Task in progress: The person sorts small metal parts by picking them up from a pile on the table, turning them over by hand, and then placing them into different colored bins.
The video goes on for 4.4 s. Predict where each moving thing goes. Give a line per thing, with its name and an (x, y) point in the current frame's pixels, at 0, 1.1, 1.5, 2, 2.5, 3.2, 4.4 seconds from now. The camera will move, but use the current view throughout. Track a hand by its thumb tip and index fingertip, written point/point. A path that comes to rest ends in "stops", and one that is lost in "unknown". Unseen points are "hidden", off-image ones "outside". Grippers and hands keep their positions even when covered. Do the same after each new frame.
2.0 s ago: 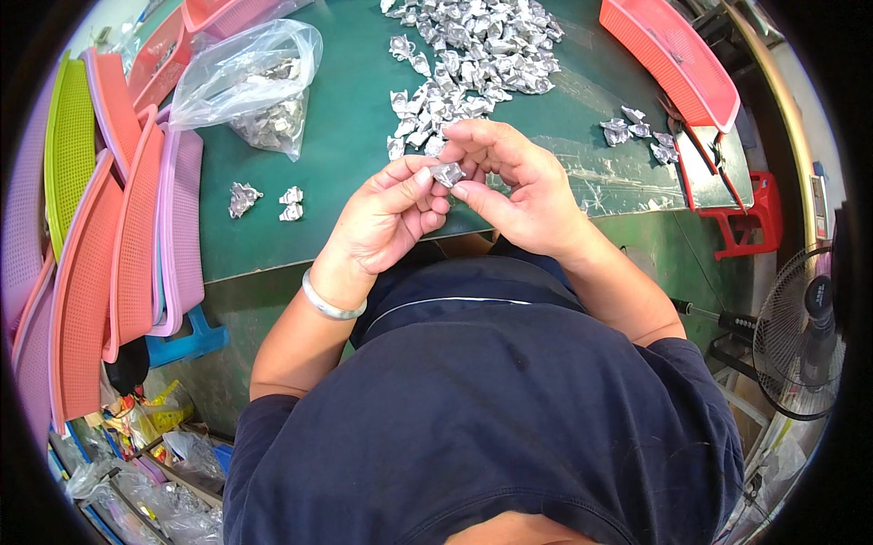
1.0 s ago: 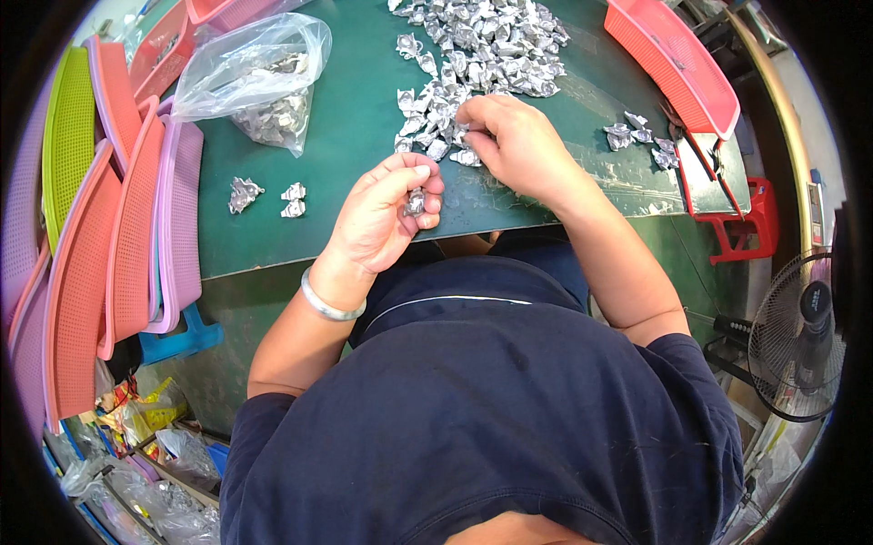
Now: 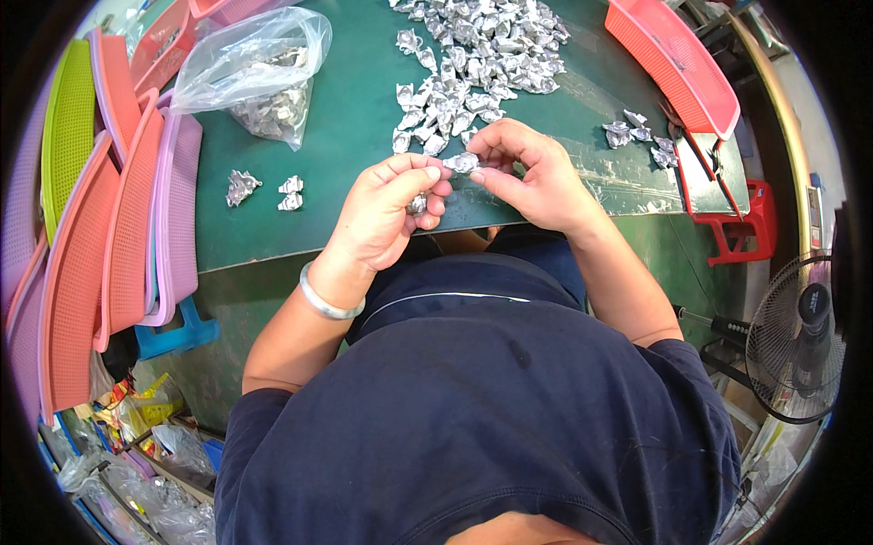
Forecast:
small silver metal part: (417, 204) (421, 206) (425, 208) (431, 214) (433, 210) (408, 206) (410, 182)
left hand: (433, 169)/(441, 170) (438, 169)/(445, 179) (442, 168)/(454, 184) (449, 171)/(462, 186) (445, 174)/(455, 168) (413, 162)/(427, 157) (449, 166)/(449, 166)
right hand: (478, 176)/(477, 153) (476, 178)/(471, 151) (479, 175)/(470, 145) (484, 174)/(471, 133) (482, 177)/(476, 126) (457, 122)/(448, 108) (469, 145)/(461, 141)

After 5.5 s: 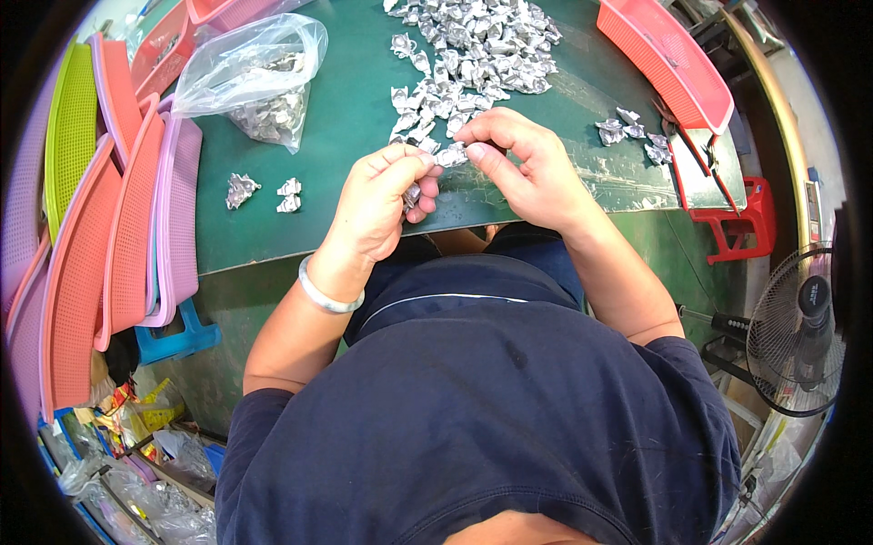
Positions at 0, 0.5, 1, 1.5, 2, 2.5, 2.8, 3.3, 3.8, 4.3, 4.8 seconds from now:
small silver metal part: (411, 198) (411, 198) (414, 203) (416, 203) (422, 204) (426, 201) (416, 202) (415, 206) (436, 207) (421, 199) (421, 202)
small silver metal part: (450, 157) (451, 158) (455, 159) (455, 159) (449, 165) (451, 177) (424, 185) (425, 197) (443, 198) (431, 187) (429, 188)
small silver metal part: (456, 123) (456, 123) (456, 123) (456, 123) (456, 123) (456, 123) (456, 123) (475, 154) (462, 151) stops
left hand: (424, 156)/(432, 168) (425, 156)/(433, 173) (430, 161)/(436, 175) (432, 161)/(440, 172) (432, 164)/(446, 162) (427, 155)/(445, 159) (418, 153)/(431, 157) (431, 169)/(442, 164) (454, 164)/(465, 175) (429, 152)/(451, 173) (434, 155)/(448, 174)
right hand: (474, 152)/(465, 139) (468, 158)/(466, 148) (472, 164)/(464, 146) (477, 168)/(465, 144) (464, 175)/(452, 122) (468, 184)/(455, 124) (490, 165)/(487, 137) (477, 146)/(473, 134) (467, 149)/(468, 133) (474, 164)/(466, 146) (472, 168)/(467, 138)

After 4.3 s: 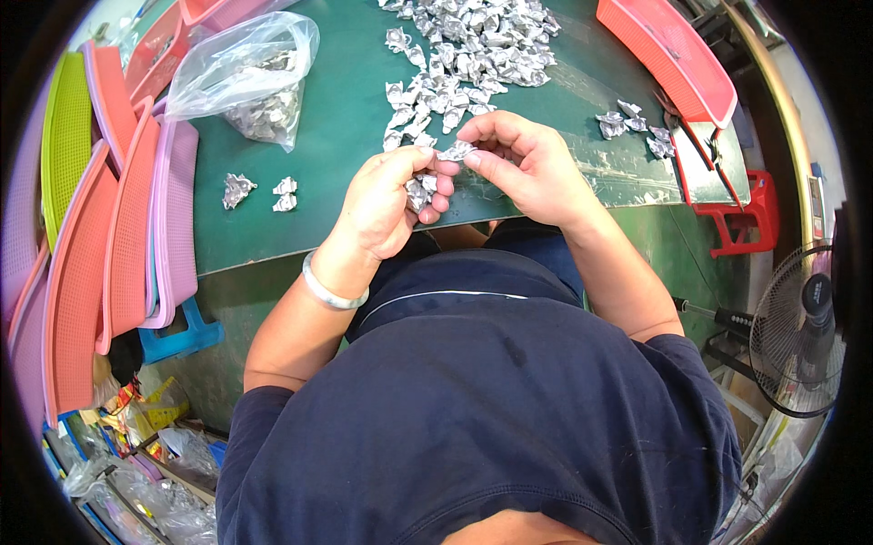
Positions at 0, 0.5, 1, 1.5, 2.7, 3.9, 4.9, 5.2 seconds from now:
small silver metal part: (417, 196) (417, 199) (418, 201) (421, 202) (350, 158) hidden hidden hidden
small silver metal part: (427, 184) (425, 185) (427, 187) (429, 191) (357, 147) hidden hidden hidden
small silver metal part: (456, 151) (456, 154) (459, 153) (460, 155) (368, 127) hidden hidden hidden
small silver metal part: (424, 140) (424, 140) (424, 140) (424, 140) (424, 140) (441, 147) stops
left hand: (425, 148)/(448, 169) (430, 151)/(444, 170) (429, 150)/(443, 174) (438, 156)/(448, 173) (342, 114)/(355, 111) (430, 159)/(435, 145) (434, 153)/(436, 165) (426, 148)/(431, 165)
right hand: (471, 159)/(462, 141) (469, 164)/(463, 133) (474, 162)/(466, 129) (479, 166)/(465, 122) (467, 159)/(463, 127) (454, 127)/(444, 135) stops

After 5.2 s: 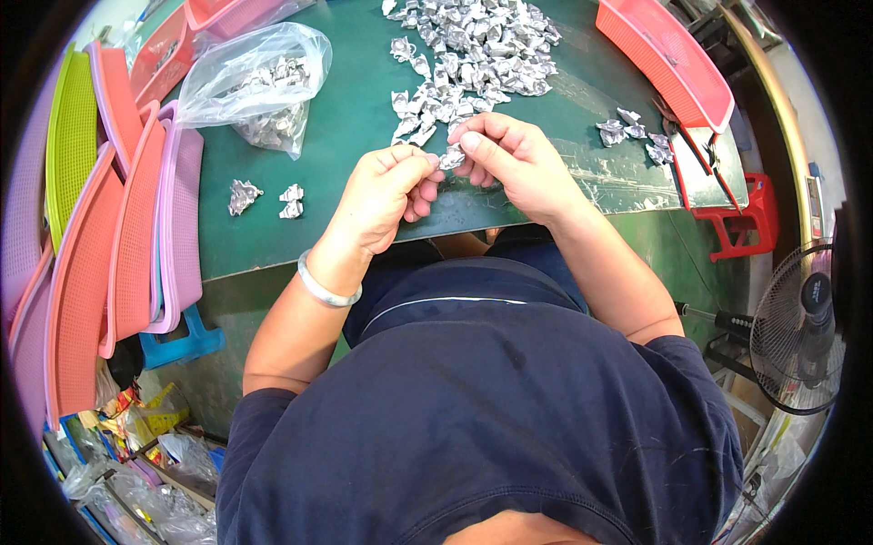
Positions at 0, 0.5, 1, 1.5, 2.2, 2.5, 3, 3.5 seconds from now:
small silver metal part: (452, 159) (455, 163) (461, 164) (463, 161) (422, 198) (419, 205) stops
small silver metal part: hidden (456, 130) (456, 130) (456, 130) (456, 130) (456, 130) (461, 148) (462, 162)
left hand: (431, 157)/(436, 173) (435, 159)/(439, 180) (443, 166)/(450, 184) (444, 172)/(453, 170) (416, 162)/(429, 163) (423, 164)/(434, 166) (425, 166)/(436, 166) (433, 161)/(445, 169)
right hand: (461, 141)/(453, 146) (467, 156)/(457, 150) (477, 160)/(460, 138) (467, 175)/(462, 120) (486, 128)/(479, 108) (478, 131)/(464, 113) (480, 157)/(483, 136) (482, 173)/(486, 149)

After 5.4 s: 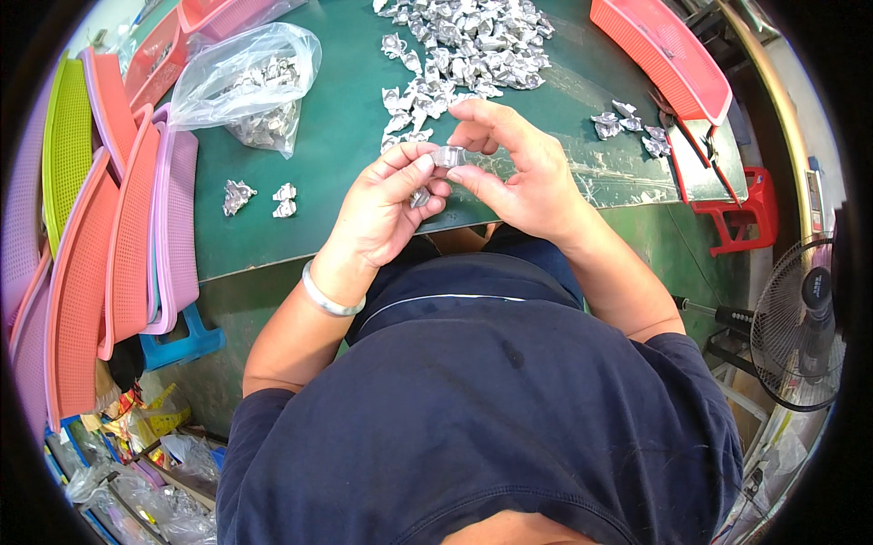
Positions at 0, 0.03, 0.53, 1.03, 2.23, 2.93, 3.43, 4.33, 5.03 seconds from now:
small silver metal part: (419, 198) (419, 197) (407, 195) (412, 199) (402, 181) (413, 197) (415, 199) hidden (412, 202)
small silver metal part: (447, 157) (447, 157) (420, 183) (423, 185) hidden hidden hidden hidden (427, 192)
small silver metal part: hidden hidden (464, 108) (445, 159) (452, 159) (447, 160) (449, 160) (455, 153) (451, 160)
left hand: (422, 157)/(433, 153) (420, 156)/(430, 152) (416, 157)/(426, 152) (425, 151)/(439, 146) (434, 162)/(435, 161) (424, 157)/(434, 176) (427, 161)/(436, 174) (436, 166)/(441, 162) (426, 158)/(441, 154)
right hand: (460, 171)/(457, 110) (460, 171)/(456, 112) (475, 120)/(470, 99) (466, 162)/(459, 146) (466, 172)/(460, 148) (460, 166)/(456, 144) (465, 165)/(456, 144) (467, 165)/(458, 113) (463, 176)/(454, 114)

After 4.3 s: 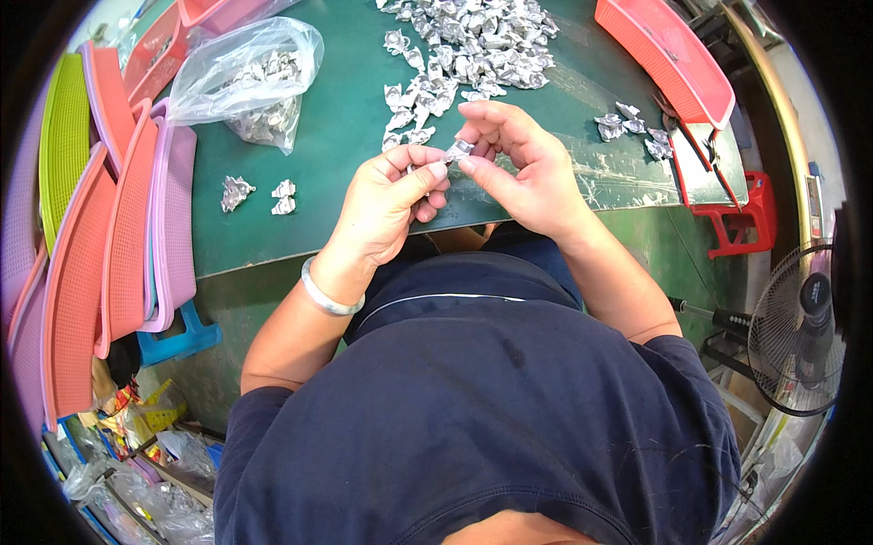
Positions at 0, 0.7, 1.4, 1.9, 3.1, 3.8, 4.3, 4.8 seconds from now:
small silver metal part: (458, 151) (454, 159) (458, 155) (440, 134) hidden hidden hidden hidden
left hand: (439, 164)/(444, 160) (428, 156)/(443, 152) (436, 153)/(438, 156) (426, 129)/(422, 136) (244, 73)/(236, 69) (420, 104)/(425, 59) (486, 83)/(485, 39) (471, 116)/(486, 71)
right hand: (470, 164)/(462, 111) (466, 175)/(459, 112) (476, 166)/(470, 105) (488, 157)/(484, 106) (605, 196)/(596, 174) (575, 164)/(579, 148) (566, 170)/(570, 154) (549, 192)/(552, 174)

